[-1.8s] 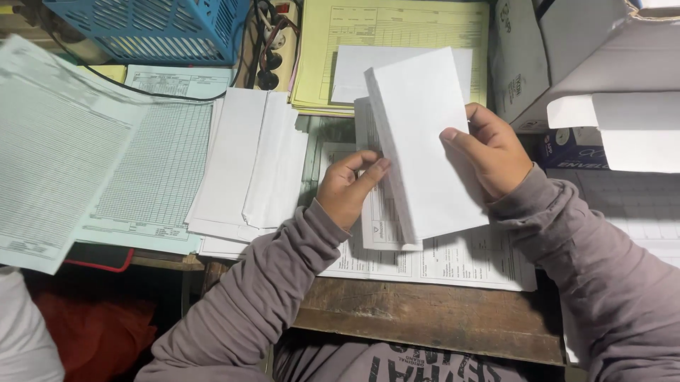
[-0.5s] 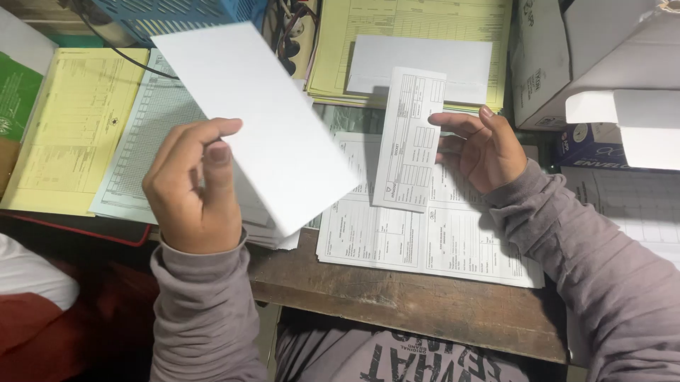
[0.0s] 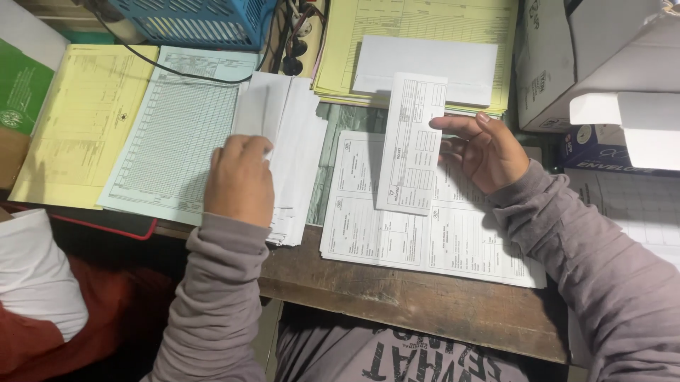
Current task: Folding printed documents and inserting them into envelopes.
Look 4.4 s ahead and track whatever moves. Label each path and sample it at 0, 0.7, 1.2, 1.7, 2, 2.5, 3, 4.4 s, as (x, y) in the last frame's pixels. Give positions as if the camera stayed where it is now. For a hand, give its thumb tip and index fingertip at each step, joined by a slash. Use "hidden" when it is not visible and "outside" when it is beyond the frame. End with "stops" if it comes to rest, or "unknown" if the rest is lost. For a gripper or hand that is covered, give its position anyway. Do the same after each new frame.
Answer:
folded printed form: (411, 143) (410, 151) (410, 150) (420, 143) (431, 135) (421, 159) (426, 163) (396, 145)
left hand: (259, 169)/(265, 151) (258, 246)/(263, 170) (261, 244)/(273, 168) (410, 200)/(389, 133) (400, 148)/(389, 124) (416, 169)/(400, 151) (423, 185)/(409, 165) (405, 179)/(418, 142)
right hand: (483, 116)/(433, 123) (479, 118)/(432, 127) (478, 118)/(433, 128) (447, 142)/(444, 129) (459, 135)/(472, 127) (439, 149)/(440, 126) (444, 168)/(434, 111) (480, 156)/(425, 143)

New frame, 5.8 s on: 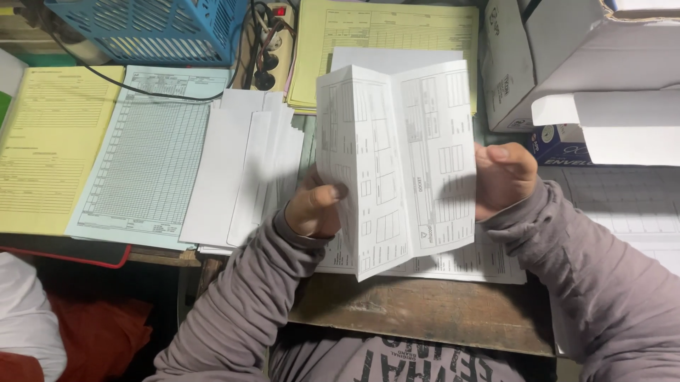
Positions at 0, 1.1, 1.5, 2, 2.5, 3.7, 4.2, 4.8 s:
folded printed form: (396, 168) (378, 173) (380, 174) (378, 195) (381, 186) (401, 158) (417, 189) (412, 210)
left hand: (346, 191)/(368, 148) (389, 188)/(391, 172) (391, 194)/(390, 175) (391, 216)/(391, 187) (388, 205)/(389, 173) (365, 162)/(335, 134) (354, 185)/(338, 128) (380, 250)/(389, 212)
right hand: (492, 157)/(418, 135) (408, 187)/(393, 134) (411, 186)/(395, 139) (413, 189)/(375, 159) (408, 203)/(378, 155) (434, 159)/(428, 115) (493, 200)/(481, 105) (488, 228)/(454, 200)

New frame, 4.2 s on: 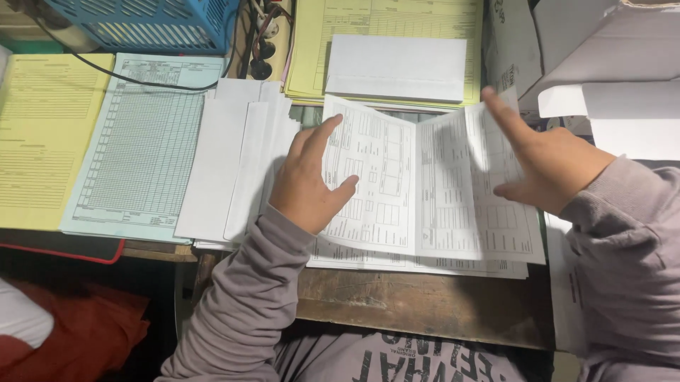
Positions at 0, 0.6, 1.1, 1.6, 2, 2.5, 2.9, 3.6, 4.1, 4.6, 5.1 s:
folded printed form: (420, 183) (414, 204) (414, 202) (416, 203) (414, 202) stops
left hand: (355, 178)/(338, 118) (381, 245)/(391, 205) (391, 253)/(413, 198) (387, 254)/(415, 200) (398, 244)/(391, 208) (416, 244)/(402, 179) (390, 270)/(374, 165) (391, 240)/(356, 174) (390, 239)/(361, 173) (392, 240)/(362, 166) (391, 240)/(362, 160)
right hand: (497, 194)/(487, 95) (491, 223)/(457, 194) (479, 219)/(464, 192) (472, 194)/(477, 168) (397, 190)/(381, 148) (395, 223)/(398, 151) (461, 249)/(450, 149) (409, 179)/(425, 127) (404, 184)/(423, 136) (408, 189)/(425, 134) (408, 190)/(425, 134)

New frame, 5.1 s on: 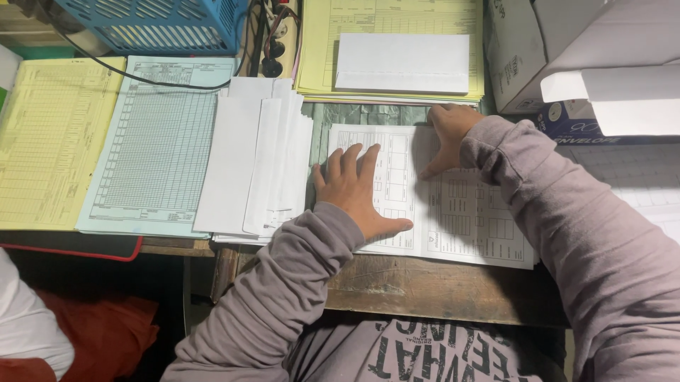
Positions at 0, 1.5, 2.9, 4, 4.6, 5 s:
stack of white printed forms: (421, 193) (419, 89) (481, 138) (458, 113) (458, 101) (451, 107)
left hand: (409, 226)/(377, 149) (393, 152)/(266, 109) (365, 182)/(361, 167) (352, 129)/(322, 100) (366, 134)/(347, 112) (357, 133)/(346, 113)
right hand: (420, 178)/(433, 125) (542, 101)/(574, 73) (605, 85)/outside (553, 137)/(585, 98) (543, 136)/(557, 114) (553, 136)/(572, 108)

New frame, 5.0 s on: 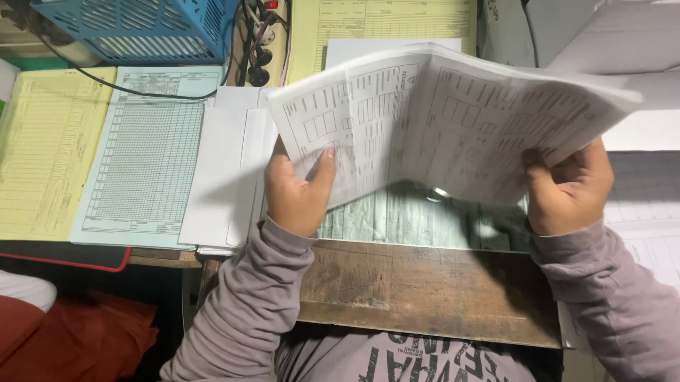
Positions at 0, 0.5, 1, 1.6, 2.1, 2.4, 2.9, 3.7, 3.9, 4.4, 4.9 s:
stack of white printed forms: (430, 122) (413, 199) stops
bunch of white envelopes: (234, 170) (234, 170) (234, 170) (234, 170) (234, 170) (234, 170) (234, 170) (246, 146) (245, 130) (416, 100) (478, 158)
left hand: (329, 151)/(319, 130) (342, 183)/(315, 137) (364, 184)/(333, 135) (410, 243)/(389, 165) (365, 192)/(324, 133) (293, 170)/(203, 129) (287, 175)/(200, 119) (247, 166)/(240, 157) (217, 159)/(218, 149) (365, 140)/(358, 123) (440, 186)/(417, 128)
right hand: (536, 153)/(555, 123) (498, 201)/(507, 121) (493, 197)/(500, 149) (421, 233)/(433, 167) (427, 233)/(445, 165) (427, 232)/(446, 166) (429, 231)/(446, 165) (430, 232)/(446, 167) (431, 230)/(447, 168) (469, 207)/(484, 141) (489, 186)/(527, 136)

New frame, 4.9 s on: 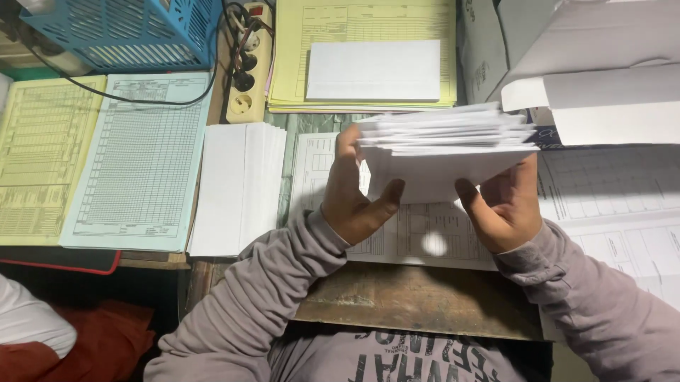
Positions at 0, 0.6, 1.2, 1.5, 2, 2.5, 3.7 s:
bunch of white envelopes: (444, 154) (447, 167) (448, 170) (459, 177) (452, 153) (459, 150) (394, 150)
left hand: (407, 181)/(383, 126) (438, 212)/(412, 140) (416, 190)/(409, 152) (433, 233)/(399, 128) (417, 186)/(414, 150) (406, 200)/(406, 165) (330, 161)/(315, 126)
right hand: (459, 181)/(491, 131) (444, 186)/(472, 131) (434, 182)/(449, 146) (453, 198)/(478, 156) (434, 176)/(451, 141) (464, 166)/(478, 139) (482, 162)/(507, 149)

